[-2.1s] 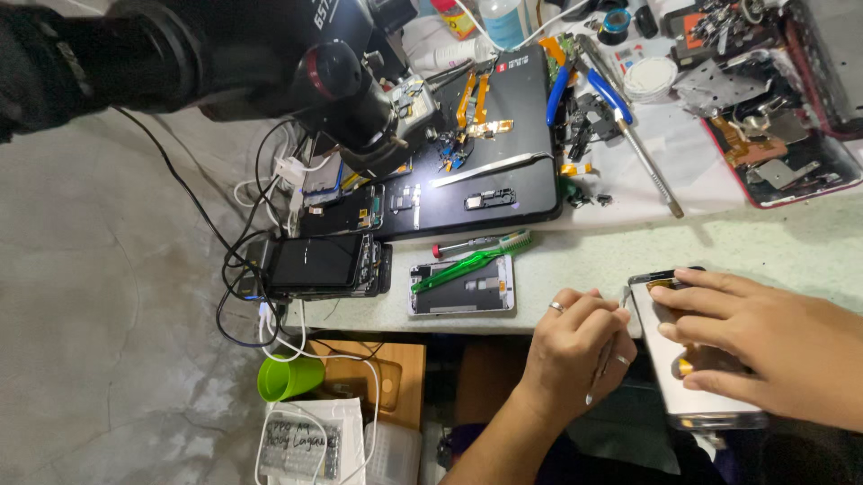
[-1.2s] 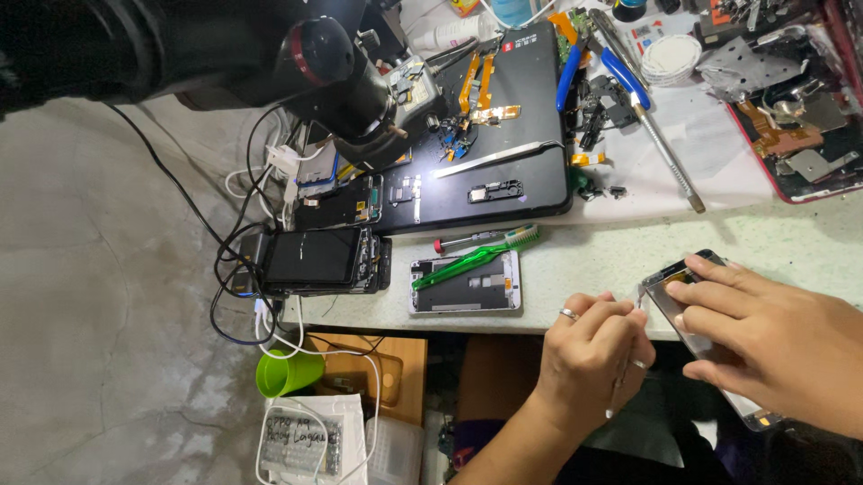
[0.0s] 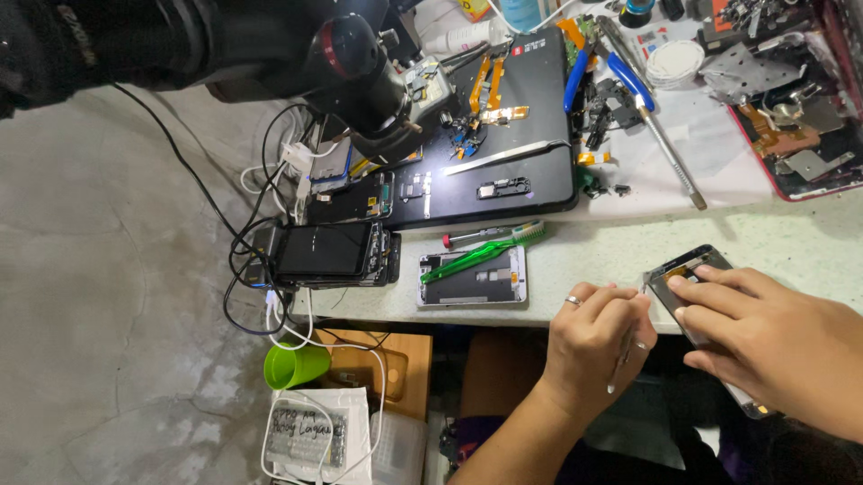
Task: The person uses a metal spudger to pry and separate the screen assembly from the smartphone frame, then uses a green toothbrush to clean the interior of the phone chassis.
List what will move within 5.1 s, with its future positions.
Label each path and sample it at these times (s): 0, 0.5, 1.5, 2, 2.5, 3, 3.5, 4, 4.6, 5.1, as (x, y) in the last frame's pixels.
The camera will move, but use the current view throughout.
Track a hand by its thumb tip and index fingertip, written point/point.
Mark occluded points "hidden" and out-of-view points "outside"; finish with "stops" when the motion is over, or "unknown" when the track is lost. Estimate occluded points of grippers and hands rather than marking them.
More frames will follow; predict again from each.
metal spudger: (628, 337) (631, 341) (620, 332) (618, 323) (631, 344) (600, 324) (608, 331) (611, 330) (594, 313) (611, 330)
phone screen assembly with orange flex cable: (715, 333) (715, 333) (718, 332) (722, 331) (721, 333) (744, 300) (740, 287) (735, 283) (739, 288) (742, 288)
left hand: (647, 317)/(641, 308) (649, 317)/(642, 309) (640, 317)/(636, 308) (644, 314)/(635, 302) (650, 323)/(646, 318) (623, 312)/(620, 302) (631, 311)/(628, 300) (630, 310)/(632, 304) (623, 303)/(619, 291) (636, 312)/(635, 307)
right hand: (696, 363)/(683, 316) (691, 360)/(684, 319) (694, 361)/(693, 323) (699, 361)/(696, 325) (703, 363)/(700, 329) (730, 339)/(704, 314) (712, 324)/(680, 296) (711, 319)/(680, 293) (715, 320)/(682, 294) (719, 319)/(686, 296)

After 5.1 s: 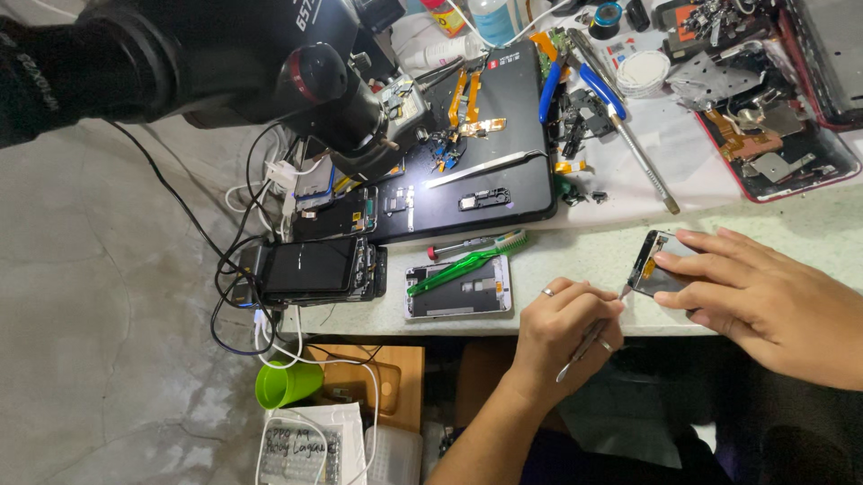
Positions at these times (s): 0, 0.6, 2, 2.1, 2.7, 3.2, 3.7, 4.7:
metal spudger: (592, 335) (576, 317) (612, 342) (604, 335) (600, 336) (586, 313) (601, 335) (613, 337)
left hand: (615, 317)/(613, 313) (608, 302)/(602, 295) (635, 316)/(627, 315) (628, 306)/(621, 307) (623, 312)/(615, 312) (616, 299)/(609, 294) (625, 310)/(620, 309) (628, 310)/(623, 310)

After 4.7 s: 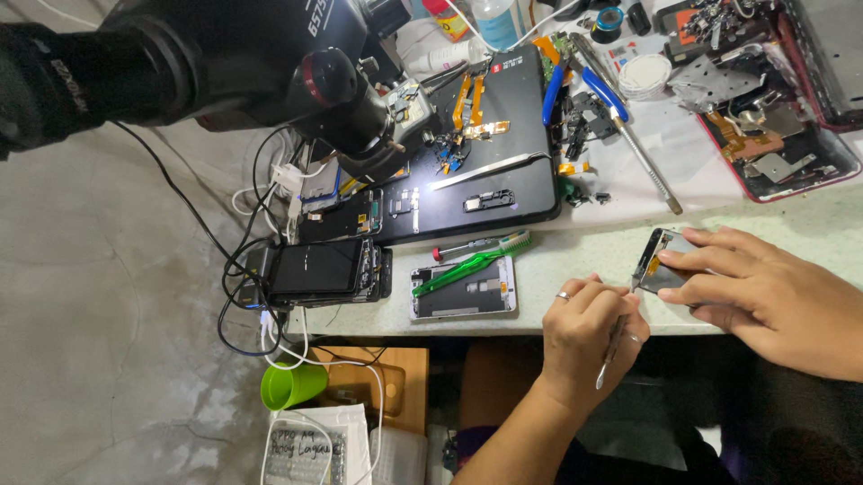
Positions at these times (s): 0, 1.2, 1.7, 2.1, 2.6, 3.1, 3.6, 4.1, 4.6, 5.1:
metal spudger: (618, 333) (619, 339) (614, 336) (619, 336) (623, 344) (631, 345) (642, 348) (560, 286) (598, 318) (605, 314)
phone screen assembly with orange flex cable: (720, 286) (718, 286) (717, 289) (717, 287) (722, 287) (721, 285) (719, 287) (733, 282) (739, 275) (744, 273)
left hand: (632, 307)/(627, 306) (641, 305)/(628, 319) (630, 312)/(625, 312) (636, 313)/(630, 314) (641, 314)/(633, 318) (642, 307)/(634, 312) (652, 315)/(643, 300) (595, 276)/(591, 272) (629, 299)/(623, 299) (633, 298)/(627, 292)
right hand: (704, 319)/(670, 297) (703, 319)/(673, 300) (698, 321)/(670, 300) (700, 316)/(668, 296) (705, 316)/(670, 293) (703, 315)/(667, 292) (700, 314)/(664, 290) (715, 317)/(677, 300) stops

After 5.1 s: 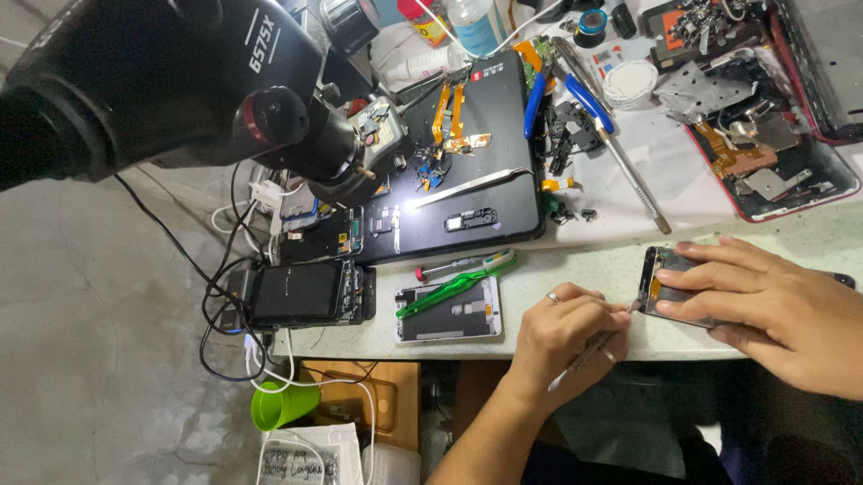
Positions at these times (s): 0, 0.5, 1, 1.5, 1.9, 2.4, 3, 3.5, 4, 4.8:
metal spudger: (593, 346) (590, 349) (596, 349) (591, 344) (592, 349) (597, 368) (582, 333) (634, 325) (630, 313) (542, 367)
left hand: (623, 328)/(616, 323) (620, 334)/(612, 330) (628, 325)/(620, 329) (620, 322)/(613, 329) (619, 327)/(623, 324) (629, 328)/(618, 340) (617, 319)/(616, 312) (641, 325)/(655, 309) (632, 323)/(649, 297) (575, 347)/(568, 361)
right hand: (712, 335)/(661, 307) (716, 335)/(661, 307) (713, 334)/(662, 306) (714, 332)/(665, 308) (714, 331)/(661, 307) (716, 337)/(662, 313) (712, 365)/(673, 306) (676, 370)/(655, 320) (671, 367)/(651, 320) (691, 377)/(651, 323)

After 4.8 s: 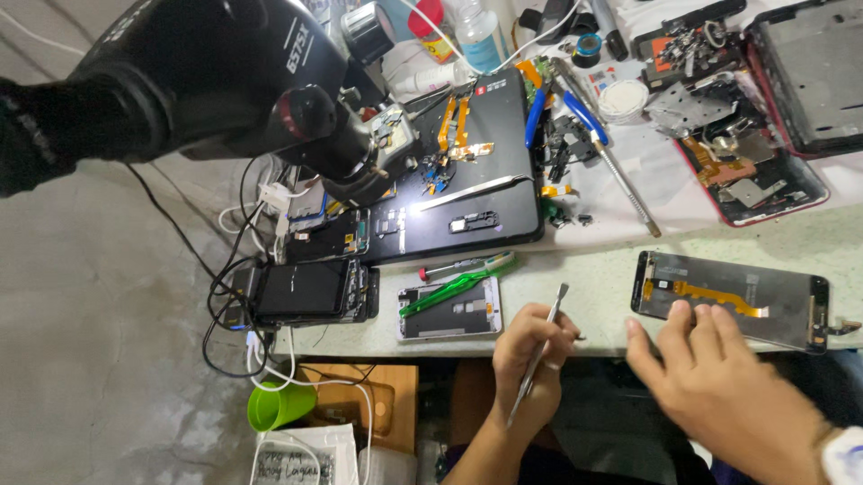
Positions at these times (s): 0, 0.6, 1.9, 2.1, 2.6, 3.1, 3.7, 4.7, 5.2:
metal spudger: (538, 353) (558, 401) (611, 359) (611, 358) (615, 360) (614, 353) (615, 353) (602, 329) (599, 327)
left hand: (568, 334)/(563, 346) (608, 378)/(586, 376) (631, 336)/(621, 343) (632, 337)/(621, 345) (633, 340)/(629, 335) (632, 333)/(623, 335) (633, 329)/(618, 339) (618, 321)/(626, 306) (614, 324)/(627, 301)
right hand: (674, 367)/(637, 318) (651, 375)/(637, 308) (669, 396)/(662, 311) (671, 393)/(662, 311) (670, 393)/(659, 310) (672, 394)/(661, 309) (669, 391)/(663, 306) (649, 374)/(647, 298) (641, 372)/(646, 312)

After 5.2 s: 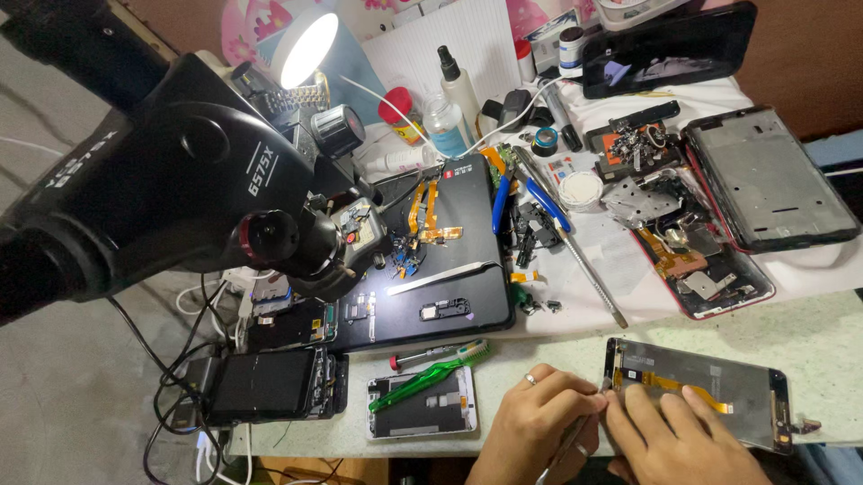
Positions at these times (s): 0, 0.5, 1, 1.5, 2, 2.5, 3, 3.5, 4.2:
metal spudger: (570, 435) (573, 438) (578, 431) (585, 433) (589, 436) (586, 429) (585, 422) (581, 449) (587, 416)
left hand: (585, 431)/(596, 408) (594, 423)/(603, 405) (599, 411)/(601, 399) (602, 413)/(604, 398) (602, 420)/(612, 397) (605, 408)/(610, 392) (604, 397)/(609, 380) (601, 425)/(606, 414) (603, 402)/(609, 386)
right hand: (617, 465)/(618, 399) (618, 468)/(621, 399) (621, 476)/(619, 413) (618, 479)/(621, 415) (619, 482)/(617, 412) (623, 480)/(621, 417) (625, 482)/(612, 416) (633, 470)/(618, 403) (627, 473)/(618, 405)

